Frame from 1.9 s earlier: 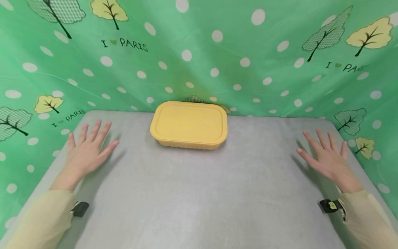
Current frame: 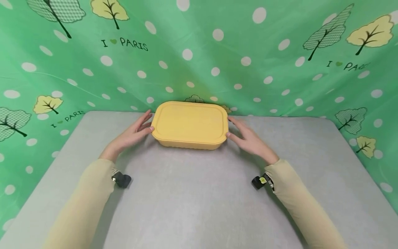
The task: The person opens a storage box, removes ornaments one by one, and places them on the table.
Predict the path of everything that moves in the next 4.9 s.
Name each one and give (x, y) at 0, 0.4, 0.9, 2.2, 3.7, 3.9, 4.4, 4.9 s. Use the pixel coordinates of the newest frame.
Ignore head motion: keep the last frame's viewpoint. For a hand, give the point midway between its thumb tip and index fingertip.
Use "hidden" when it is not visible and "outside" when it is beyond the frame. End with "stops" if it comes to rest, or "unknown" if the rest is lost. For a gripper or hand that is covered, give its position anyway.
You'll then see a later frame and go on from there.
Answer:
yellow plastic lid: (190, 122) (190, 122) (191, 118) (233, 118) (270, 134) stops
left hand: (148, 118) (151, 120) (151, 118) (191, 119) (240, 136) (239, 138) (242, 144) (211, 131)
right hand: (227, 124) (225, 125) (227, 123) (271, 128) (305, 143) (304, 144) (293, 139) (267, 141)

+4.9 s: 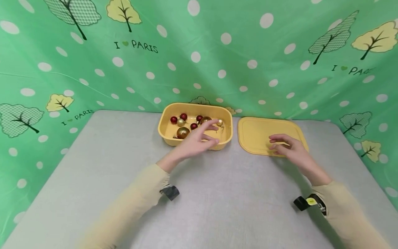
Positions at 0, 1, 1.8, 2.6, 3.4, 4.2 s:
left hand: (217, 132) (161, 122) (166, 121) stops
right hand: (272, 142) (248, 139) (232, 132) (208, 123) (203, 119) (209, 120)

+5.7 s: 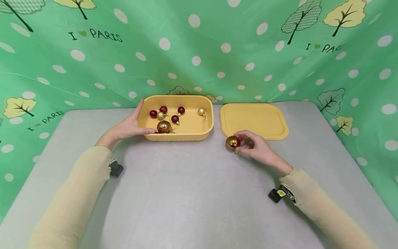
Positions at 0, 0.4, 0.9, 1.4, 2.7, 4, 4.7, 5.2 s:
large shiny copper-gold bauble: (164, 127) (164, 127) (164, 127) (164, 127) (164, 127) (164, 126) (164, 121) (177, 120)
right hand: (234, 143) (235, 144) (235, 139) (229, 130) (178, 127) (159, 127) (161, 119) (175, 118)

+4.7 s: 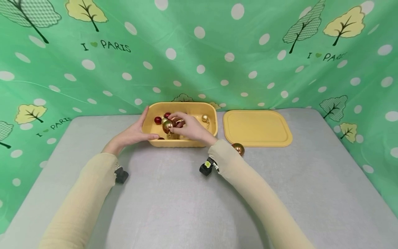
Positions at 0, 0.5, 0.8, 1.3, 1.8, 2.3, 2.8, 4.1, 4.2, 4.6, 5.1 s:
large shiny copper-gold bauble: (169, 127) (181, 126) (190, 125) (210, 125) (231, 128) (247, 137) (251, 147) (252, 152) (252, 152) (250, 150) (247, 151)
right hand: (166, 125) (179, 124) (189, 123) (210, 123) (232, 126) (249, 136) (253, 146) (251, 151) stops

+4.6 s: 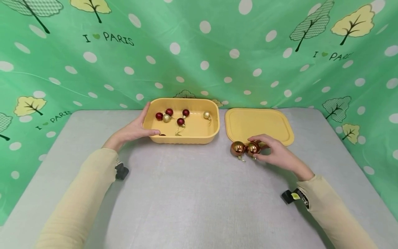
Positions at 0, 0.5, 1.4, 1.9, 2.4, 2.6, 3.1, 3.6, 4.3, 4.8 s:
small glittery gold bauble: hidden hidden hidden hidden hidden hidden hidden (177, 135) (182, 126) (200, 129)
right hand: (250, 149) (251, 149) (233, 132) (215, 123) (192, 128) (184, 129) (174, 133) (173, 135) (178, 126) (196, 129)

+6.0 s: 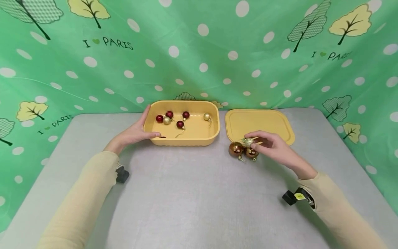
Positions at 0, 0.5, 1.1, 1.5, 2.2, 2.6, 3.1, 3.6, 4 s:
small glittery gold bauble: (248, 142) (264, 147) (265, 154) (262, 156) (261, 157) (261, 157) (261, 157) (261, 157) hidden
right hand: (248, 142) (263, 147) (263, 154) (261, 157) (259, 153) (252, 144) (241, 137) (225, 128) (209, 122)

